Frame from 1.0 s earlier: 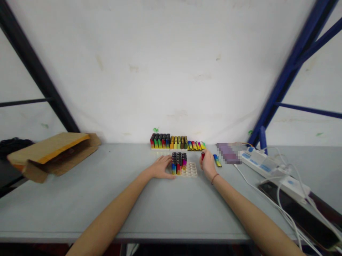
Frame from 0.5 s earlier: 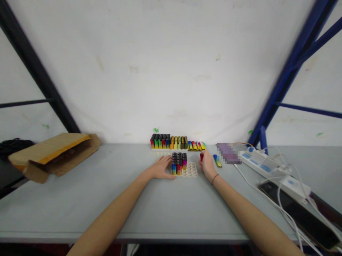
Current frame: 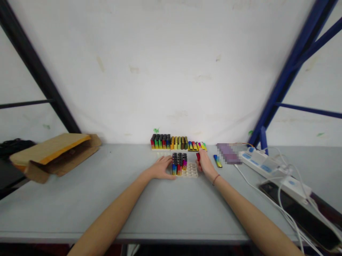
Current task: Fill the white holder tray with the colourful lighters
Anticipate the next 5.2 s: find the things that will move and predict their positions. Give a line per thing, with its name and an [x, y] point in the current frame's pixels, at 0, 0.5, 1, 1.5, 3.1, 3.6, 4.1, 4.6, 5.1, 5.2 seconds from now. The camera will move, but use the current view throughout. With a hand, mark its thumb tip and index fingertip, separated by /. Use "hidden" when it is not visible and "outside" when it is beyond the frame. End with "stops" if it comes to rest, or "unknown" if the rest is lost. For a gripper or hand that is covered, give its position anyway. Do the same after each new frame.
red and yellow lighter: hidden [190, 160] [187, 165] [185, 167] stops
blue and yellow lighter: [218, 161] [218, 161] [218, 161] [218, 161] [204, 157] [204, 157] [204, 157] [205, 157] [201, 155] [199, 155]

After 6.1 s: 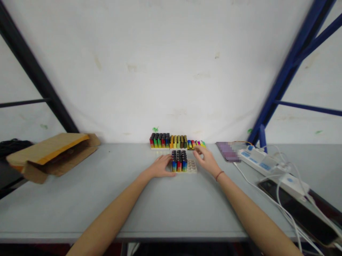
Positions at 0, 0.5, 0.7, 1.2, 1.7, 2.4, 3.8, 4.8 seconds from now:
grey and yellow lighter: [201, 144] [204, 148] [205, 150] [207, 152] [201, 151] [203, 153] hidden [189, 156]
green and yellow lighter: [204, 144] [208, 146] [211, 146] stops
right hand: [194, 154]/[191, 150] [203, 153]/[203, 154] [206, 153]/[204, 154] [208, 156]/[207, 156] [195, 150]/[196, 154] [198, 152]/[201, 157] unknown

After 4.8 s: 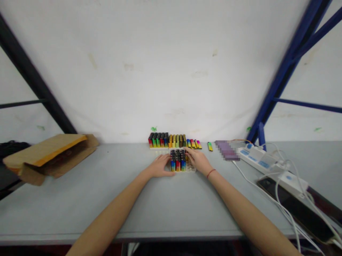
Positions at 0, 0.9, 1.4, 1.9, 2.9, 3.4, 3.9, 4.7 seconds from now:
green and yellow lighter: [210, 146] [207, 152] [206, 151] [201, 153] [207, 153] [207, 153] [200, 154] [188, 159]
right hand: [187, 155]/[183, 149] [210, 156]/[209, 152] [206, 153]/[204, 150] [201, 145]/[201, 157] [208, 149]/[207, 155] [207, 148]/[207, 155] [199, 144]/[199, 150] [190, 157]/[185, 153]

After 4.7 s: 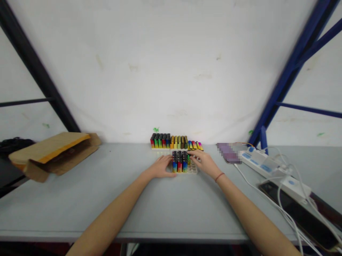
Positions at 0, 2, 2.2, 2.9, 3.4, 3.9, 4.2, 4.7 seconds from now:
magenta and yellow lighter: [200, 145] hidden [207, 156] [209, 157] [208, 157] [196, 156] [191, 160] [190, 160]

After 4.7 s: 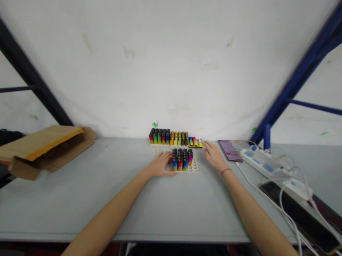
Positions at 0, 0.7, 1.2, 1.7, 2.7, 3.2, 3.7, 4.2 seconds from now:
white and yellow lighter: [200, 143] [208, 151] [207, 153] [210, 154] [211, 155] [211, 155] [201, 153] [192, 163]
right hand: [204, 151]/[200, 144] [208, 154]/[207, 153] [207, 145]/[207, 156] [212, 148]/[210, 156] unknown

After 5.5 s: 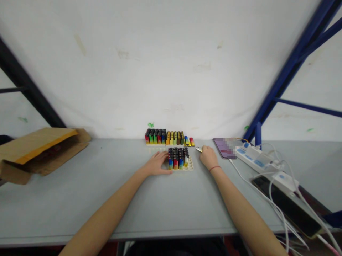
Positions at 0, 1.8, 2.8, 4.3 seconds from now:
silver and yellow lighter: [199, 149] [204, 151] [205, 152] [187, 163]
right hand: [204, 152]/[203, 151] [207, 144]/[203, 154] [206, 146]/[205, 155] [189, 162]/[187, 159]

